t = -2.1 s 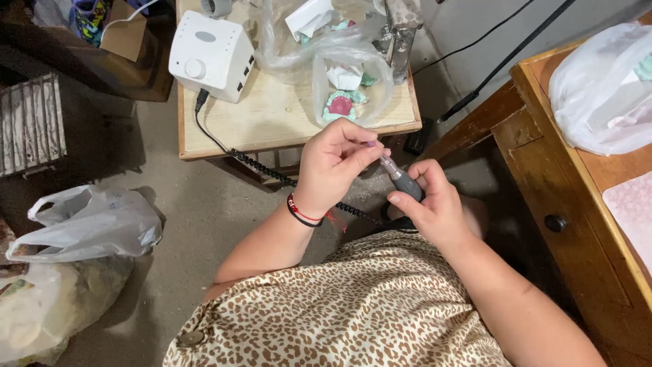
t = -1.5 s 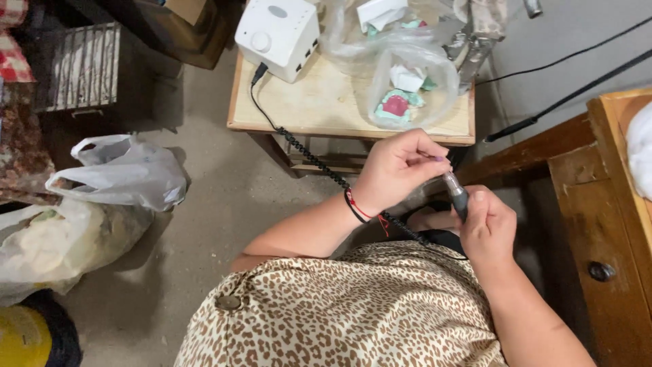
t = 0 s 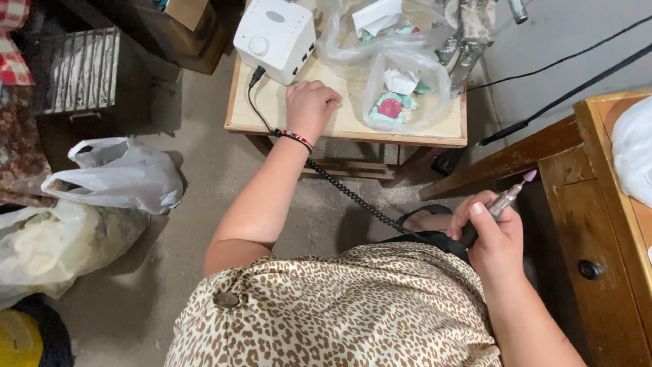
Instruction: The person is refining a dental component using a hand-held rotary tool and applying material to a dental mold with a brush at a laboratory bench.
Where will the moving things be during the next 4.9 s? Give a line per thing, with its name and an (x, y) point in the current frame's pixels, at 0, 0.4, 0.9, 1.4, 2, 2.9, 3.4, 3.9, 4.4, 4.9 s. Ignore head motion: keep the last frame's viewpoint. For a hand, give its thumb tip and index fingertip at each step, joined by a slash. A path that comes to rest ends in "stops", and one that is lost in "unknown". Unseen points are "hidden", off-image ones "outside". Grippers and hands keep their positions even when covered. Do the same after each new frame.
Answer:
rotary handpiece with purple bit: (493, 211) (471, 209) (499, 210) (496, 214) (488, 225) (483, 223) (479, 217) (486, 202) (485, 198) (495, 201)
small white artificial tooth: hidden hidden (475, 200) (468, 203) (484, 212) (479, 207) (475, 206) hidden hidden hidden
left hand: (339, 104)/(339, 101) (438, 200)/(435, 193) (468, 211)/(473, 197) (471, 206)/(470, 199) (488, 214)/(486, 208) (483, 209)/(477, 205) (479, 205)/(476, 201) (270, 15)/(270, 23) (269, 49)/(270, 50) (274, 70)/(277, 69)
right hand: (473, 203)/(465, 219) (443, 207)/(438, 200) (464, 207)/(466, 208) (478, 211)/(482, 191) (460, 223)/(473, 225) (463, 218)/(471, 219) (460, 213)/(469, 216) (480, 196)/(481, 230) (476, 195)/(474, 226) (486, 198)/(480, 226)

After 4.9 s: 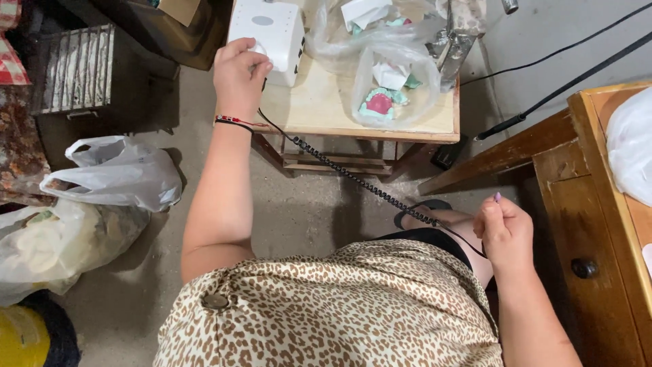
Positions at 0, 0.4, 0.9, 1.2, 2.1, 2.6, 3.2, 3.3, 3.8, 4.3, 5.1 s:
rotary handpiece with purple bit: (497, 203) (494, 203) (481, 223) (491, 238) (486, 236) stops
small white artificial tooth: hidden hidden (461, 202) (488, 225) (487, 223) (486, 222) stops
left hand: (267, 64)/(269, 63) (265, 66)/(268, 66) (460, 204)/(462, 193) (491, 229)/(493, 218) (491, 224)/(486, 219) (489, 220)/(482, 217) (487, 219)/(481, 217) (486, 218)/(481, 216) (487, 218)/(480, 217) (486, 220)/(488, 215) (485, 219)/(485, 214)
right hand: (488, 199)/(481, 229) (483, 198)/(476, 229) (451, 218)/(465, 229) (462, 235)/(483, 244) (467, 230)/(474, 241) (468, 231)/(473, 241) (467, 228)/(474, 234) (467, 225)/(476, 233) (465, 225)/(476, 230) (467, 226)/(472, 240) (471, 223)/(475, 240)

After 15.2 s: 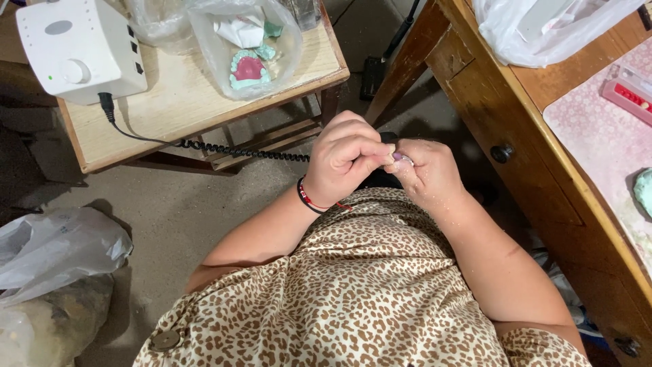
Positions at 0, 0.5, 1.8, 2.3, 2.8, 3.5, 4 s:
rotary handpiece with purple bit: (406, 159) (407, 160) (433, 154) (410, 158) stops

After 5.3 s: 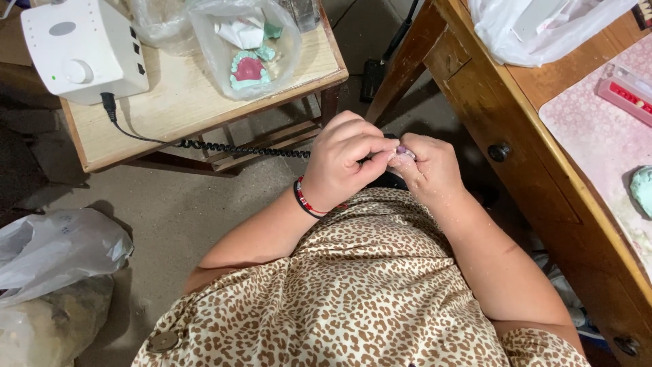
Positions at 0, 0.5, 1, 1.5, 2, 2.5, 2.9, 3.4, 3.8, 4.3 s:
rotary handpiece with purple bit: (407, 154) (407, 154) (405, 154) (408, 154) (407, 154) (405, 155) (410, 155) (418, 156) (420, 157) (430, 161)
left hand: (392, 146)/(394, 146) (390, 145)/(389, 152) (386, 144)/(384, 150) (392, 148)/(396, 148) (394, 148)/(398, 149) (392, 147)/(394, 149) (387, 143)/(387, 143) (389, 152)/(386, 150) (390, 156)/(387, 154) (397, 165)/(394, 158)

